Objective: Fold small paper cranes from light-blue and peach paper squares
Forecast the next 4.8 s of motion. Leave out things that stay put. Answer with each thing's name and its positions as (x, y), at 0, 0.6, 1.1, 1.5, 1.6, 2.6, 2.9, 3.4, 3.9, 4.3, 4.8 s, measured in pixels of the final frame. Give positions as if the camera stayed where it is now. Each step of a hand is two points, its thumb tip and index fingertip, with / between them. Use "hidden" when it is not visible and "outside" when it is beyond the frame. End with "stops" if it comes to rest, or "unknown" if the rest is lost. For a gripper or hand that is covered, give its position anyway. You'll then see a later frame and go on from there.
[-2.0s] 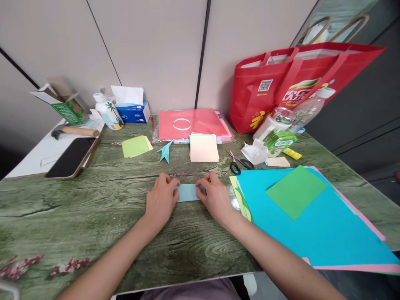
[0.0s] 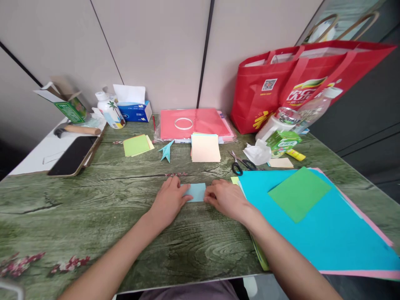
light-blue paper square: (193, 193) (191, 193) (188, 190) (190, 192) (190, 193) (189, 192) (188, 190) (178, 175) (180, 176) (187, 171) (201, 173)
left hand: (190, 197)/(189, 188) (180, 201)/(190, 186) (181, 201)/(190, 186) (181, 202)/(190, 186) (181, 202)/(190, 186) (178, 193)/(183, 180) (175, 190)/(174, 178) (172, 181)/(169, 170) (169, 179)/(170, 164) (175, 178)/(176, 175) (174, 175)/(173, 157)
right hand: (207, 197)/(209, 200) (207, 197)/(210, 200) (187, 200)/(189, 201) (195, 200)/(199, 202) (201, 199)/(204, 204) (203, 193)/(199, 185) (207, 204)/(201, 188) (206, 195)/(202, 186) (202, 185)/(203, 181) (207, 173)/(203, 171) (207, 179)/(214, 174)

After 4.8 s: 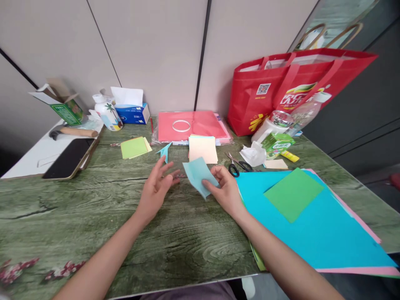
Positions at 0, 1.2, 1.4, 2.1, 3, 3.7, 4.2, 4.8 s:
light-blue paper square: (199, 176) (191, 181) (188, 179) (189, 181) stops
left hand: (172, 178)/(171, 160) (186, 196)/(192, 192) (186, 196)/(188, 194) (187, 191)/(164, 163) (188, 191)/(187, 185) stops
right hand: (204, 181)/(211, 177) (199, 191)/(191, 183) (198, 192)/(190, 185) (188, 200)/(192, 189) (191, 196)/(195, 178) (191, 198)/(193, 183) (189, 201)/(191, 185) (189, 200)/(190, 186)

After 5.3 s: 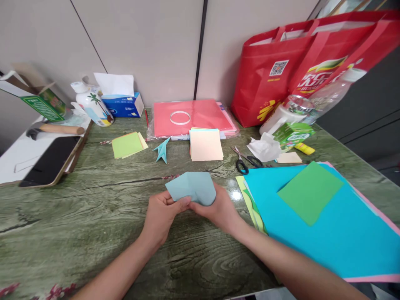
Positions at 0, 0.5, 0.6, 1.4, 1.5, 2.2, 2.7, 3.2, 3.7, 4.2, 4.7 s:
light-blue paper square: (192, 187) (191, 187) (192, 186) (195, 186) (195, 186) (197, 181) (179, 180) (192, 183) (199, 183) (200, 191) (199, 195)
left hand: (193, 198)/(191, 190) (191, 196)/(188, 188) (191, 195)/(188, 189) (192, 201)/(182, 186) (191, 201)/(180, 186) (196, 197)/(194, 206) (179, 183)/(180, 185) (186, 189)/(189, 183) (194, 197)/(199, 191) (196, 200)/(196, 198) (198, 203)/(196, 204)
right hand: (193, 203)/(193, 187) (200, 205)/(195, 184) (199, 207)/(195, 183) (197, 206)/(197, 191) (197, 206)/(197, 191) (194, 203)/(196, 195) (206, 201)/(195, 188) (195, 209)/(189, 204) (196, 198)/(202, 190) (201, 195)/(204, 185) (197, 204)/(194, 196)

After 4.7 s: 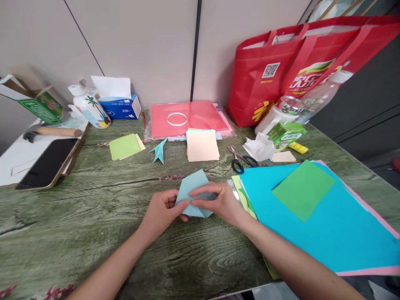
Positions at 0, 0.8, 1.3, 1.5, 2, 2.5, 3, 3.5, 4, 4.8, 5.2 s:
light-blue paper square: (195, 194) (196, 192) (197, 193) (197, 194) (199, 189) (200, 188) (197, 193) (191, 182) stops
left hand: (194, 201)/(192, 202) (193, 202)/(193, 200) (195, 203)/(194, 200) (195, 205)/(194, 200) (193, 200)/(197, 197) (193, 203)/(197, 197) (195, 204)/(199, 207) (189, 194)/(192, 197) (188, 193)/(190, 197) (191, 195)/(194, 196) (190, 196)/(193, 196)
right hand: (193, 203)/(190, 195) (194, 200)/(192, 195) (193, 202)/(192, 197) (194, 201)/(193, 196) (197, 195)/(196, 190) (197, 195)/(197, 190) (195, 201)/(194, 198) (194, 198)/(202, 165) (193, 199)/(199, 174) stops

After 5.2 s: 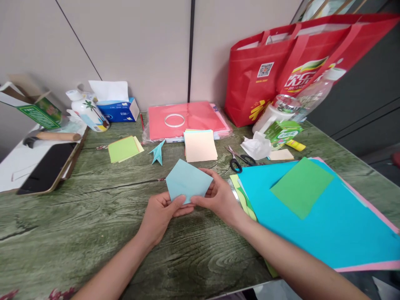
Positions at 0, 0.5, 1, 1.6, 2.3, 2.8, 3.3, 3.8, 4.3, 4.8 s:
light-blue paper square: (186, 182) (187, 183) (187, 183) (186, 184) (188, 182) (187, 186) (193, 182) (192, 181) (192, 182) (192, 191)
left hand: (188, 197)/(191, 197) (188, 197)/(191, 197) (188, 196)/(190, 197) (187, 195)/(190, 194) (189, 199)/(190, 197) (190, 204)/(187, 198) (189, 202)/(184, 192) (187, 197)/(190, 191) (188, 195)/(189, 196) (185, 195)/(184, 196)
right hand: (191, 200)/(199, 173) (191, 200)/(198, 174) (190, 200)/(195, 177) (194, 201)/(194, 181) (194, 201)/(195, 186) (194, 204)/(194, 185) (197, 199)/(198, 184) (196, 200)/(197, 187) (195, 199)/(196, 187) (203, 185)/(204, 184)

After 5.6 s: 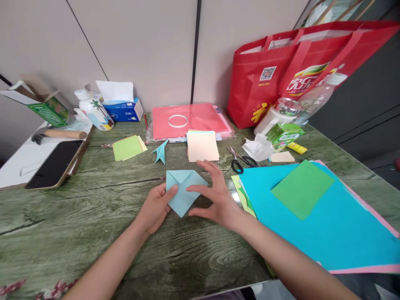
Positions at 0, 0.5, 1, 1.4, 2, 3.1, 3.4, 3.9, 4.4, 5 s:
light-blue paper square: (184, 191) (186, 191) (193, 191) (198, 199) (196, 202) (196, 203) (196, 204) (198, 202) stops
left hand: (183, 186)/(187, 186) (184, 185)/(189, 188) (190, 194)/(190, 189) (192, 197)/(189, 191) (191, 196)/(186, 196) (193, 199)/(184, 200) (194, 200)/(184, 201) (189, 191)/(189, 196) (187, 192)/(190, 194) (191, 194)/(191, 204)
right hand: (191, 210)/(188, 192) (189, 210)/(186, 209) (193, 199)/(197, 191) (192, 203)/(192, 189) (197, 193)/(190, 192) (195, 197)/(190, 197) (193, 199)/(190, 197) (196, 196)/(192, 193) (196, 197)/(192, 195) (197, 195)/(193, 191)

